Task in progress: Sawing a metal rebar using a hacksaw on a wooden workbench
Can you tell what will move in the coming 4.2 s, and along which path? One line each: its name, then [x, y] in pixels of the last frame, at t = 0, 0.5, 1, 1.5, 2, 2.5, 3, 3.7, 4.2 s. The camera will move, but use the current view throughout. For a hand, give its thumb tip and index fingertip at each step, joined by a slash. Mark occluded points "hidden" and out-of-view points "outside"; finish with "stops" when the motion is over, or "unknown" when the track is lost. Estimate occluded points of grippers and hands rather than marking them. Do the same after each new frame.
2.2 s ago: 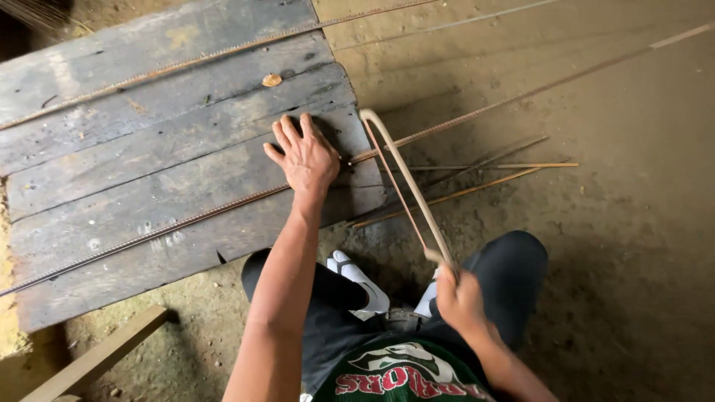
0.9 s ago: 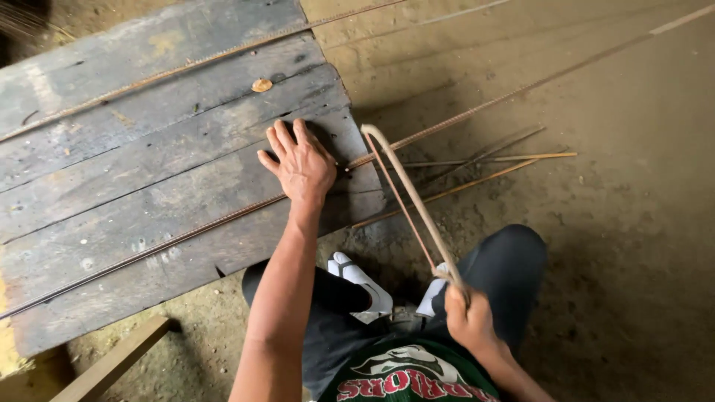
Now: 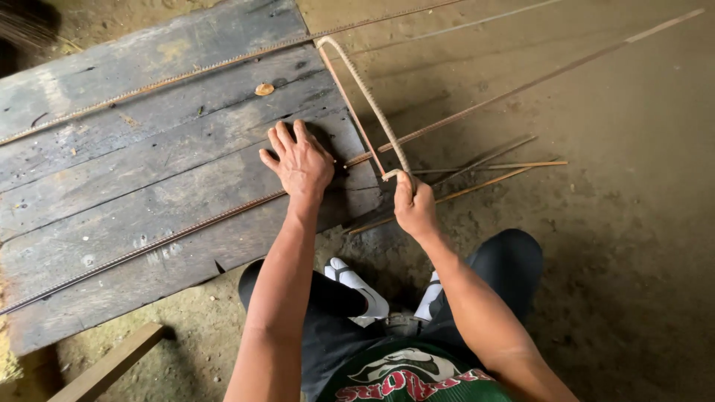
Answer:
hacksaw with bent rebar frame: [364, 109] [397, 188] [370, 116] [404, 186] [406, 185] [374, 121] [369, 93] [365, 103] [389, 124]
right hand: [403, 181]/[394, 193] [427, 270]/[425, 287] [407, 194]/[395, 200] [438, 268]/[439, 261] [428, 263]/[428, 279] [412, 201]/[405, 222] [407, 179]/[406, 183] [401, 191]/[400, 204] [433, 222]/[418, 211]

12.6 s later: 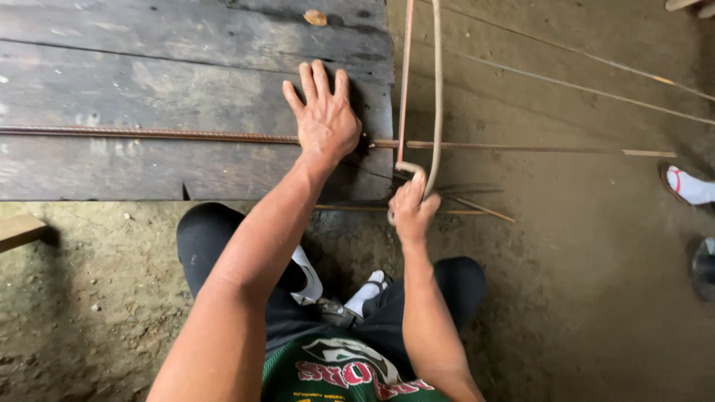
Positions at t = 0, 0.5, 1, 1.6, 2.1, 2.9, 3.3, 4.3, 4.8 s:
hacksaw with bent rebar frame: [422, 85] [419, 118] [420, 173] [420, 174] [415, 212] [416, 152] [412, 161] [406, 160] [423, 84]
right hand: [425, 192]/[414, 181] [416, 226]/[409, 209] [437, 273]/[432, 256] [411, 259]/[404, 277] [409, 295]/[401, 314] [412, 245]/[400, 231] [403, 258]/[393, 261] [399, 245]/[384, 257] [408, 174]/[399, 198]

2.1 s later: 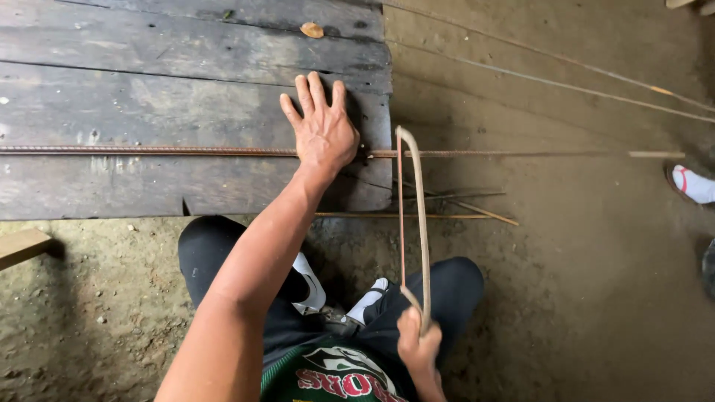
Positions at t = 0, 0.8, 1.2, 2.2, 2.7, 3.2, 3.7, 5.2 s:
hacksaw with bent rebar frame: [413, 218] [411, 159] [408, 168] [403, 167] [416, 92] [400, 179] [396, 221] [419, 122]
right hand: [409, 302]/[402, 321] [410, 253]/[398, 238] [402, 265]/[392, 269] [397, 252]/[383, 265] [404, 181]/[396, 205] [399, 258]/[389, 276] [400, 306]/[397, 322] [412, 212]/[412, 213]

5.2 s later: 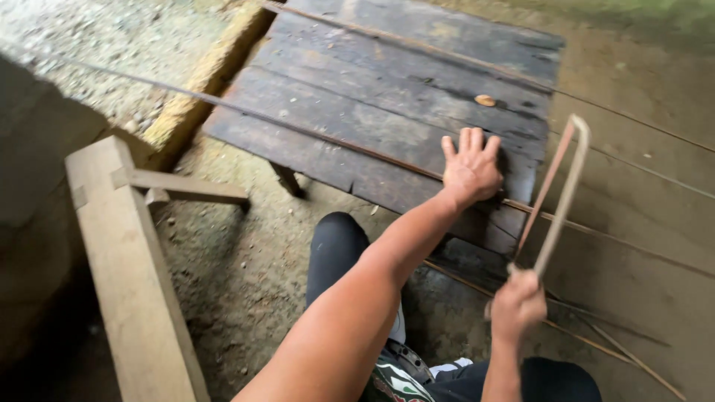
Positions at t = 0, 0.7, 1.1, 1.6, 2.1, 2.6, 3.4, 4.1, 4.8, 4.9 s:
hacksaw with bent rebar frame: [555, 198] [538, 249] [563, 164] [539, 234] [520, 273] [549, 196] [525, 283] [527, 274] [544, 221] [557, 177]
right hand: [522, 280]/[522, 283] [528, 316]/[522, 325] [555, 240]/[540, 255] [516, 320]/[502, 321] [502, 359]/[485, 364] [518, 289]/[520, 288] [506, 365]/[486, 374] [516, 357]/[501, 367] [527, 311]/[513, 322] [536, 267]/[520, 280]

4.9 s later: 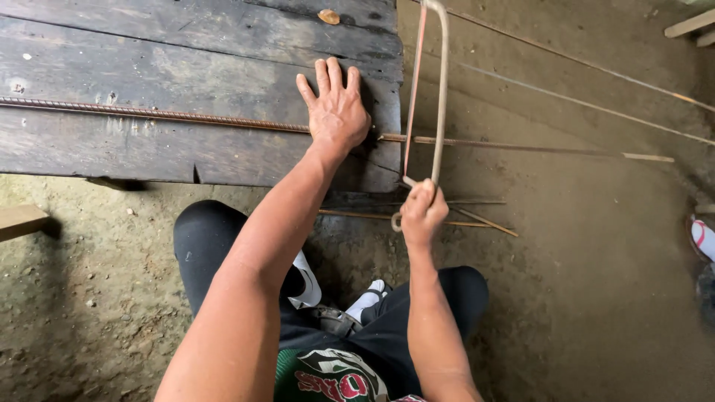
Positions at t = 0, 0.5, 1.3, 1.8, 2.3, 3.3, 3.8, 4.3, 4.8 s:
hacksaw with bent rebar frame: [429, 94] [423, 160] [432, 87] [426, 108] [419, 163] [422, 148] [427, 95] [408, 185] [424, 108]
right hand: [428, 190]/[417, 206] [425, 248]/[415, 250] [424, 180]/[421, 187] [428, 210]/[417, 214] [420, 247]/[408, 262] [422, 238]/[412, 252] [427, 183]/[422, 191] [403, 274]/[396, 281] [421, 206]/[412, 203]

